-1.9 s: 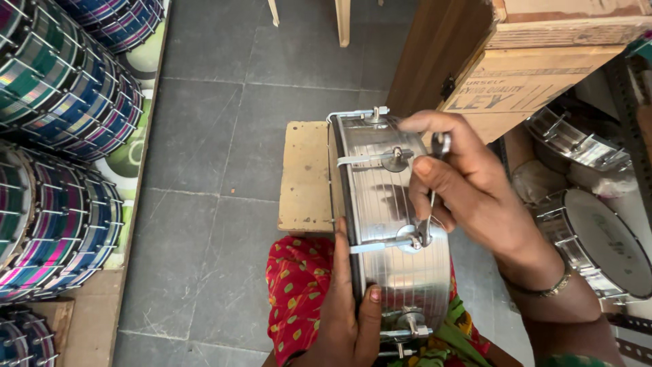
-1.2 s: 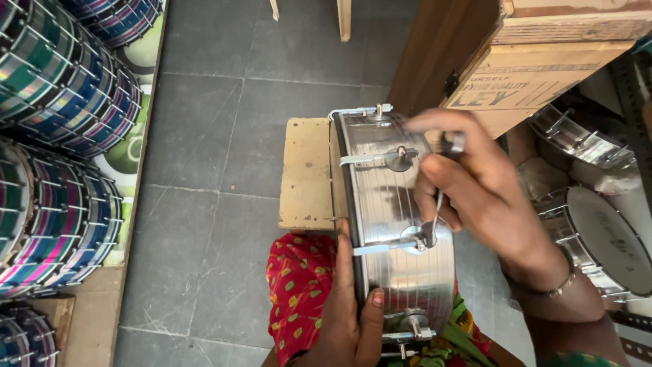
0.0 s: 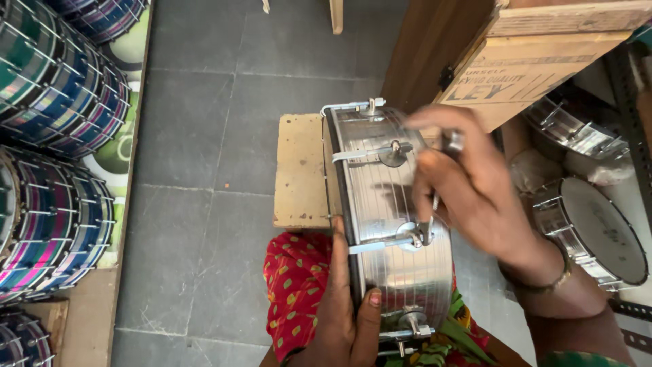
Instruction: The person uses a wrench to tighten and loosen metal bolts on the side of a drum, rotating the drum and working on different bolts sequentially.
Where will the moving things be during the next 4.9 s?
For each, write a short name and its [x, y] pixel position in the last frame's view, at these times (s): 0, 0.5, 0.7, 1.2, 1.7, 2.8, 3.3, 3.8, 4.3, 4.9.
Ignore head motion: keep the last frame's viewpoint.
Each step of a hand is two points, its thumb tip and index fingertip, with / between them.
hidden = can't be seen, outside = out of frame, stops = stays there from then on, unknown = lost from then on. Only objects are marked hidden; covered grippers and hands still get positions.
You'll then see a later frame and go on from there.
shiny steel drum with hook bolts: [390, 219] [385, 218] [389, 219] [389, 218] [389, 217] [381, 226] [386, 225] [384, 233] [384, 232] [388, 239]
metal open-ended wrench: [438, 189] [476, 232] [430, 185] [485, 237] [499, 245] [461, 255] [433, 201] [452, 266] [469, 256] [440, 219]
left hand: [369, 290]/[334, 233] [366, 287]/[331, 233] [370, 287]/[335, 230] [368, 289]/[335, 234] [367, 288]/[333, 234] [359, 291]/[323, 235] [368, 294]/[334, 237] [367, 295]/[331, 236] [367, 305]/[329, 254] [373, 309]/[334, 251]
right hand: [433, 158]/[417, 129] [473, 216]/[463, 172] [427, 150]/[407, 123] [477, 230]/[484, 190] [489, 247]/[499, 210] [447, 245]/[440, 233] [429, 169]/[417, 136] [471, 271]/[475, 250] [461, 258]/[462, 228] [430, 186]/[420, 154]

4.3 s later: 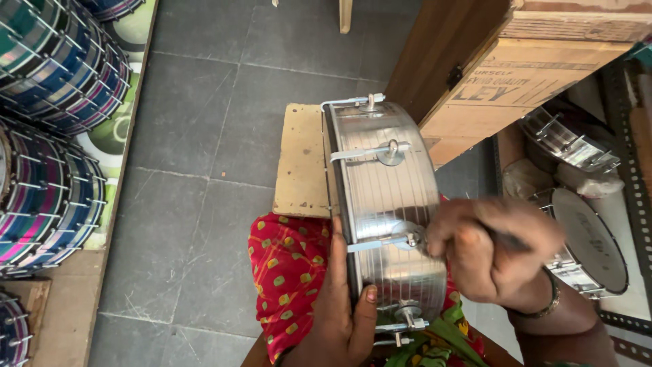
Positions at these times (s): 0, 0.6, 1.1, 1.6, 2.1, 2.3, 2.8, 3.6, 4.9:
shiny steel drum with hook bolts: [388, 216] [392, 223] [404, 230] [402, 220] [395, 220] [395, 223] [396, 229] [411, 207] [368, 178]
metal open-ended wrench: [479, 232] [449, 200] [514, 277] [493, 278] [464, 209] [451, 205] [476, 171] hidden [503, 144]
left hand: [367, 287]/[332, 235] [374, 291]/[338, 233] [382, 303]/[348, 251] [379, 297]/[344, 243] [376, 297]/[340, 238] [374, 296]/[339, 241] [373, 319]/[330, 240] [365, 238]/[340, 176] [350, 207]/[354, 192]
right hand: [470, 236]/[474, 203] [441, 166]/[433, 134] [521, 276]/[540, 248] [502, 297]/[476, 294] [460, 198]/[463, 155] [446, 185]/[439, 147] [485, 140]/[487, 116] [425, 138]/[418, 123] [531, 121]/[527, 98]

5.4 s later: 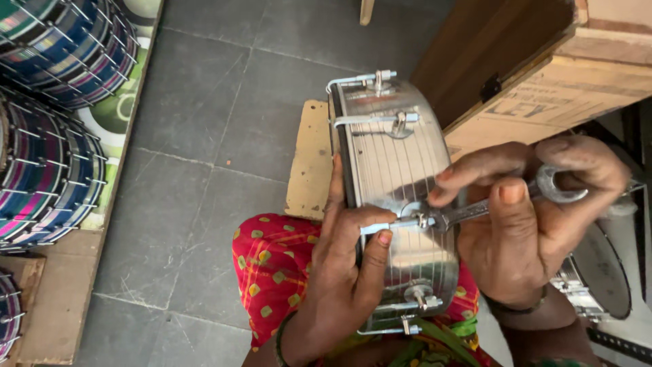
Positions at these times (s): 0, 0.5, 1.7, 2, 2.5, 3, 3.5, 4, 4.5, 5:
metal open-ended wrench: [494, 204] [487, 257] [460, 167] [501, 240] [460, 183] [492, 284] [448, 177] [486, 274] [465, 180] [478, 252]
left hand: [384, 231]/[388, 214] [386, 235]/[382, 192] [372, 233]/[340, 219] [368, 236]/[339, 221] [370, 243]/[336, 228] [371, 244]/[341, 231] [369, 243]/[338, 227] [373, 250]/[343, 230] [370, 244]/[342, 227] [372, 251]/[344, 233]
right hand: [511, 194]/[547, 160] [498, 260]/[506, 239] [457, 129]/[452, 110] [519, 231]/[515, 196] [466, 154]/[463, 127] [476, 280]/[452, 260] [440, 147]/[425, 123] [476, 290]/[473, 294] [466, 145]/[453, 111] [487, 270]/[468, 256]

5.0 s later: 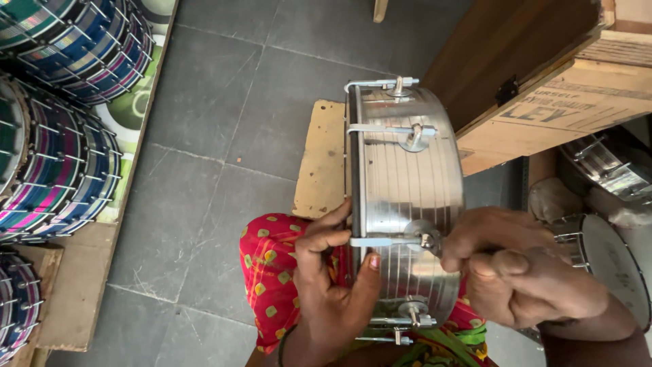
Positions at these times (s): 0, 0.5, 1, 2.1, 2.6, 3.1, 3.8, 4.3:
metal open-ended wrench: [479, 255] [483, 182] [494, 267] [496, 295] [507, 227] [516, 259] [503, 241] [476, 201]
right hand: [488, 274]/[469, 258] [480, 146]/[477, 101] [499, 274]/[484, 251] [450, 296]/[444, 266] [517, 221]/[535, 178] [542, 259]/[476, 231] [514, 250]/[483, 233] [483, 201]/[504, 151]

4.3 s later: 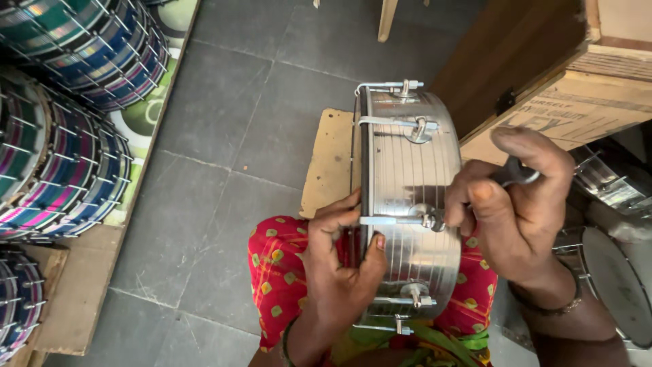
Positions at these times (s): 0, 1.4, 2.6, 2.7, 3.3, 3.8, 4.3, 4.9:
shiny steel drum with hook bolts: [409, 206] [411, 247] [404, 200] [403, 200] [411, 196] [405, 195] [405, 199] [406, 194]
metal open-ended wrench: [483, 190] hidden [468, 148] [472, 153] [606, 198] [565, 236] [487, 206] [481, 238]
left hand: [380, 237]/[352, 210] [365, 230]/[358, 195] [396, 233]/[359, 178] [385, 231]/[351, 181] [370, 222]/[347, 216] [366, 222]/[351, 191] stops
right hand: [490, 190]/[510, 143] [450, 208]/[445, 187] [467, 154]/[464, 141] [473, 154]/[467, 146] [642, 186]/[611, 179] [596, 245]/[626, 210] [475, 211]/[483, 188] [481, 252]/[453, 234]

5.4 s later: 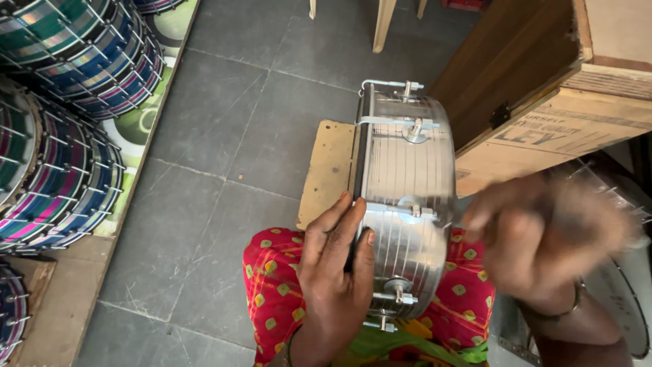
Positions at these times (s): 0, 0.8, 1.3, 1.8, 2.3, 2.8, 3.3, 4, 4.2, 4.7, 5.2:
metal open-ended wrench: [514, 214] [470, 247] [496, 170] [449, 156] [476, 251] [526, 213] [448, 156] [448, 158] [472, 161] [471, 192] [500, 226]
left hand: [367, 235]/[357, 205] [368, 237]/[359, 204] [369, 235]/[361, 205] [366, 234]/[357, 204] [368, 236]/[360, 206] [367, 235]/[358, 204] [367, 235]/[357, 205] [368, 234]/[347, 198] stops
right hand: [521, 216]/[530, 171] [486, 260]/[433, 232] [497, 156]/[567, 77] [451, 138]/[438, 106] [453, 241]/[450, 238] [542, 220]/[512, 201] [445, 144]/[433, 138] [445, 153]/[441, 152] [463, 149]/[457, 152] [463, 187]/[460, 188] [475, 223]/[479, 203]

